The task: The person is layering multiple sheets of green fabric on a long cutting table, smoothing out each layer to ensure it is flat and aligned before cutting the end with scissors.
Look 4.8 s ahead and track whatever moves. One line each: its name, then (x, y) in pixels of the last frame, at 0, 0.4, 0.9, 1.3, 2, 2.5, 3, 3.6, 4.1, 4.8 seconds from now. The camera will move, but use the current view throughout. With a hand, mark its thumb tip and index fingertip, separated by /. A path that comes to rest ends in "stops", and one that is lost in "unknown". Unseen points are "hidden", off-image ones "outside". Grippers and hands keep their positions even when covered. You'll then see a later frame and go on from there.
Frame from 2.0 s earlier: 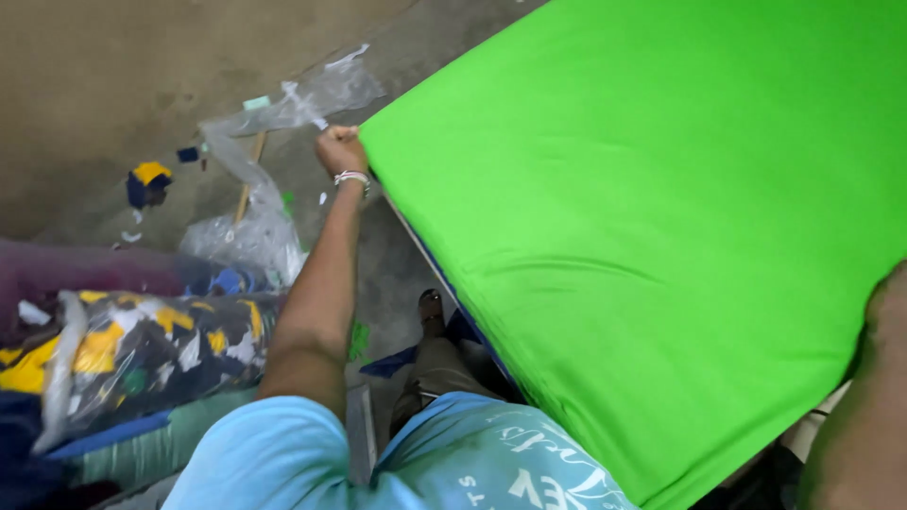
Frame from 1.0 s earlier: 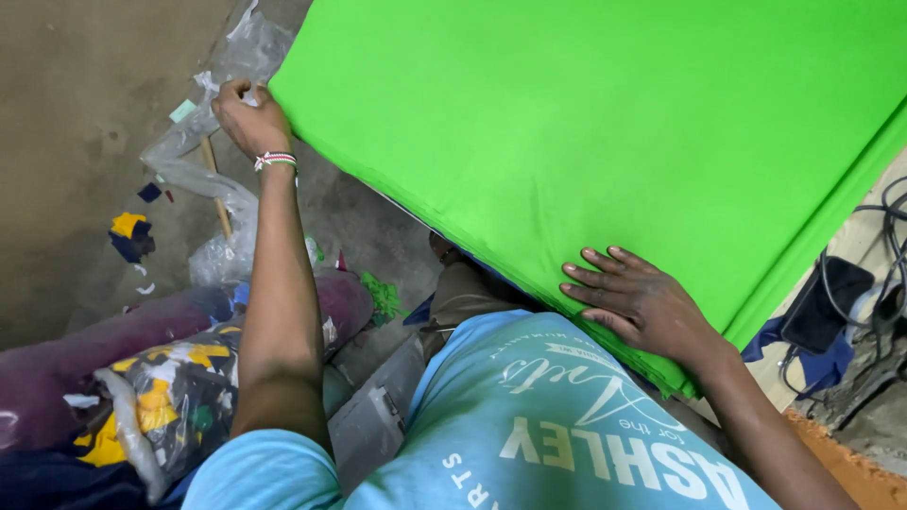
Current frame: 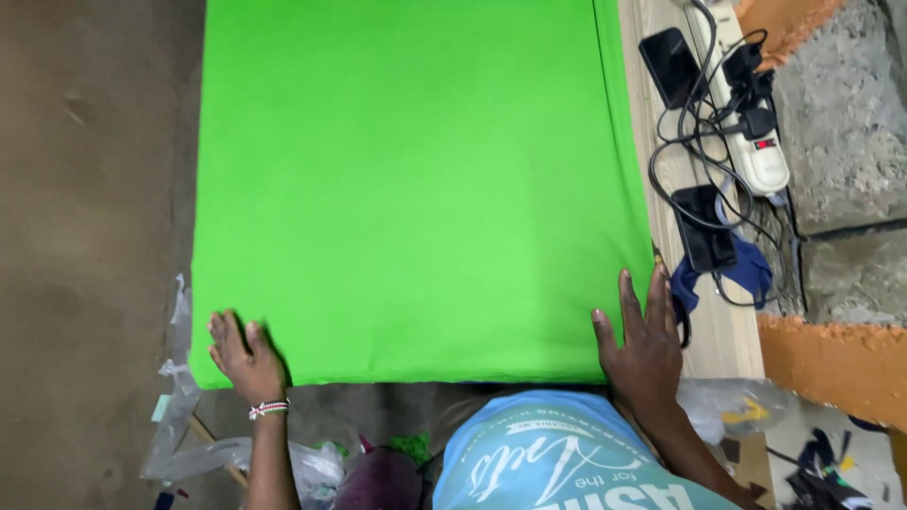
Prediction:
green fabric sheet: (411, 127) (418, 60) (409, 33) (397, 52) (395, 58) (386, 48) (388, 44) (385, 38) (390, 30) (371, 45)
left hand: (251, 326)/(225, 313) (226, 347)/(184, 365) (226, 358)/(183, 384) (211, 371)/(179, 387) (205, 377)/(176, 390) (197, 380)/(171, 391) (196, 381)/(170, 390) (194, 384)/(166, 393) (193, 383)/(169, 389) (195, 385)/(172, 388)
right hand: (597, 315)/(625, 272) (601, 319)/(627, 274) (604, 325)/(624, 281) (592, 332)/(611, 293) (577, 337)/(598, 297) (576, 334)/(597, 293) (579, 331)/(601, 290) (584, 329)/(605, 286) (594, 325)/(612, 284) (605, 278)/(638, 238)

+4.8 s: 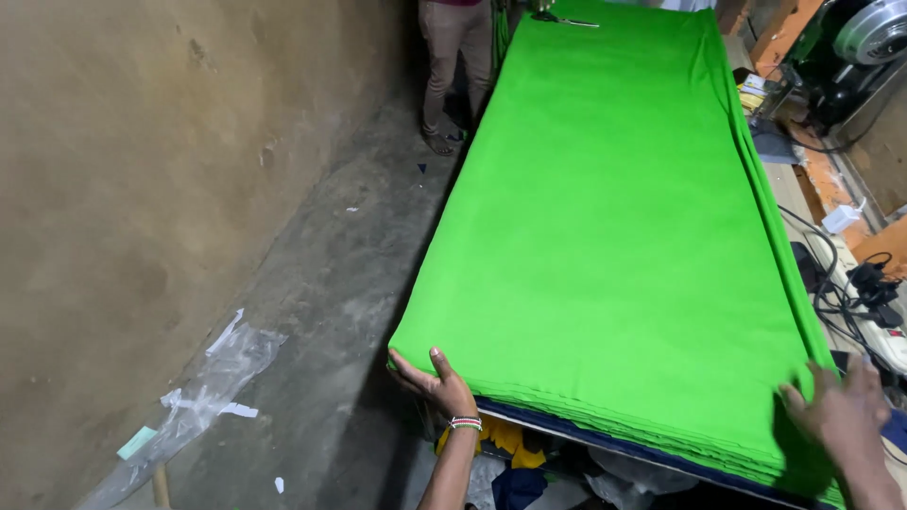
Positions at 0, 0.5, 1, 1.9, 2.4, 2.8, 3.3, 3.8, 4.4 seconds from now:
green fabric sheet: (609, 177) (607, 188) (613, 184) (615, 171) (611, 201) stops
green fabric sheet: hidden (490, 58) (490, 58) (490, 58) (437, 62) (469, 148) (318, 215) (400, 201) (348, 224)
left hand: (431, 350)/(389, 352) (434, 363)/(387, 367) (429, 361)/(389, 359) (431, 350)/(384, 359) (370, 179)/(368, 179) (419, 152)/(458, 176) (236, 288)/(279, 283) (285, 356)/(312, 341) (200, 415)/(227, 430)
right hand: (787, 389)/(815, 363) (720, 165)/(751, 141) (802, 388)/(834, 380) (829, 388)/(844, 412) (754, 253)/(750, 247) (604, 152)/(617, 155) (375, 290)/(379, 297) (374, 396)/(369, 391) (367, 366)/(369, 363)

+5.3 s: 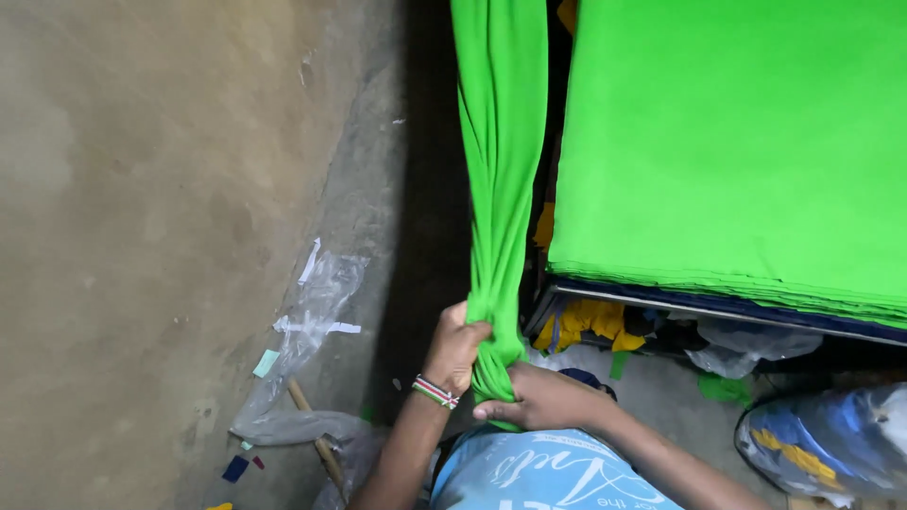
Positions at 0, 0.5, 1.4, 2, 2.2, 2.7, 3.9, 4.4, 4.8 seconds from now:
green fabric sheet: (503, 113) (425, 164) (496, 147) (477, 73) (492, 74) (471, 83) (485, 82) (487, 85) (471, 111)
left hand: (492, 331)/(498, 317) (277, 498)/(276, 439) (407, 316)/(408, 297) (478, 275)/(481, 268) (409, 288)/(407, 278) (486, 245)/(484, 227) (493, 304)/(470, 328) (495, 323)/(504, 328) (431, 325)/(433, 326)
right hand: (477, 414)/(505, 408) (468, 296)/(437, 311) (535, 372)/(537, 380) (535, 331)/(545, 344) (600, 289)/(597, 303) (531, 331)/(549, 340) (536, 345)/(544, 354) (512, 363)/(517, 354) (553, 350)/(550, 344)

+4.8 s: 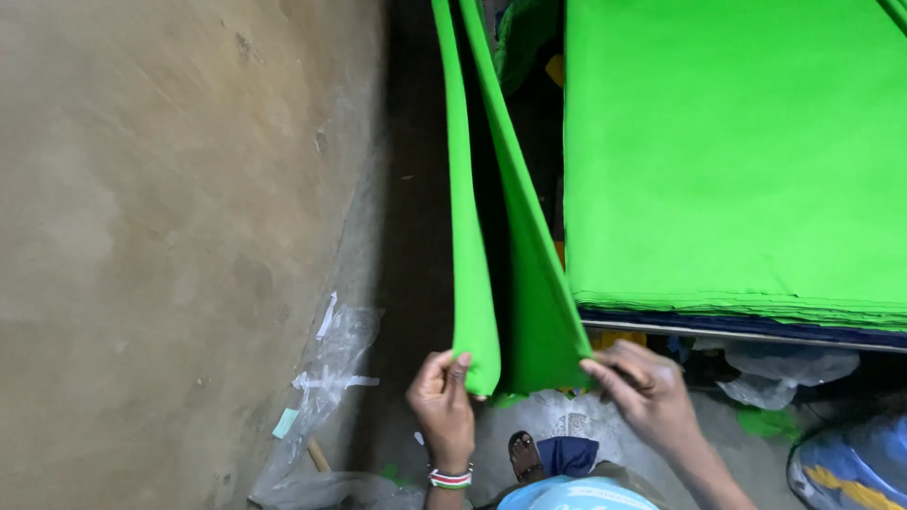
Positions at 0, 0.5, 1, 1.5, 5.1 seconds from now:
green fabric sheet: (489, 156) (510, 134) (523, 203) (527, 232) (251, 156)
left hand: (464, 356)/(466, 357) (551, 356)/(554, 366) (551, 366)/(560, 366) (542, 381)/(554, 378) unknown
right hand: (587, 373)/(584, 368) (572, 384)/(571, 376) (570, 389)/(576, 383) (565, 407)/(573, 408) (533, 356)/(527, 342)

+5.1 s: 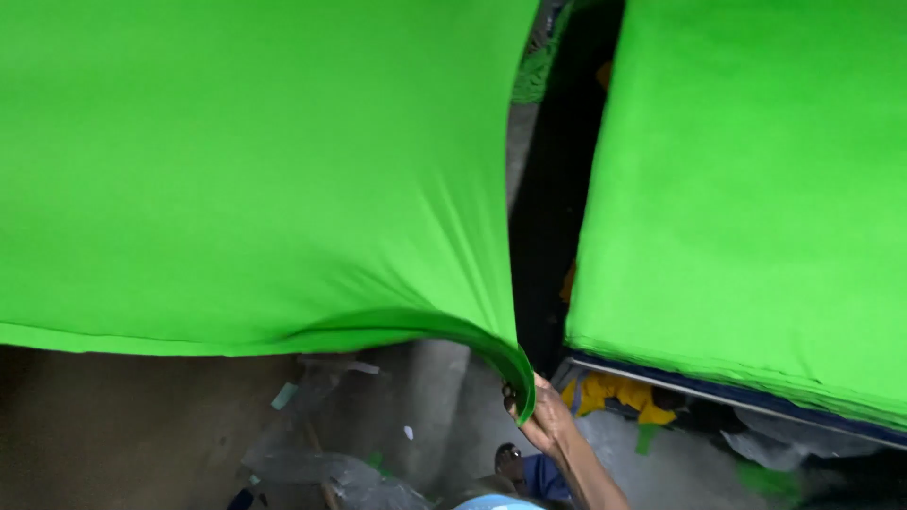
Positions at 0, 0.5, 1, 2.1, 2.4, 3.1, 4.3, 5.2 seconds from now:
green fabric sheet: (255, 142) (446, 149) (796, 144) (847, 197) (841, 212) (824, 236) (833, 140) (881, 143)
right hand: (514, 380)/(511, 364) (785, 348)/(803, 376) outside outside outside outside outside outside

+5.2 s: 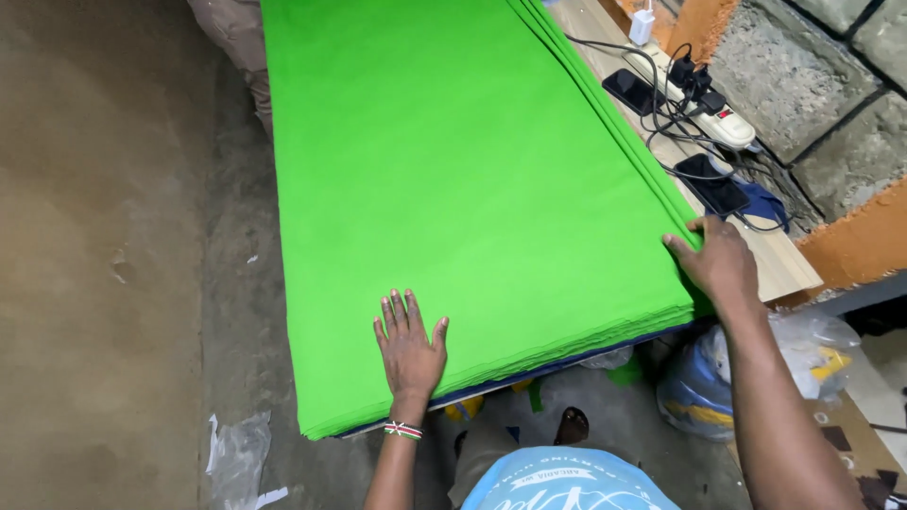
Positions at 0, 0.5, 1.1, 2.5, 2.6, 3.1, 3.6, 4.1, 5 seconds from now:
green fabric sheet: (439, 149) (434, 132) (425, 129) (455, 108) (454, 105) (457, 106) (471, 81) (470, 76) (470, 73)
left hand: (445, 319)/(406, 291) (442, 317)/(405, 291) (613, 180)/(595, 179) (661, 186)/(650, 156) (663, 182)/(648, 153) (672, 176)/(648, 159) (673, 176)/(648, 161) (675, 172)/(648, 159) (668, 168)/(644, 154)
right hand: (669, 238)/(695, 228) (692, 240)/(699, 234) (686, 236)/(692, 221) (579, 92)/(591, 64) (577, 86)/(589, 58) (543, 30)/(554, 6) outside outside (515, 72)/(520, 33)

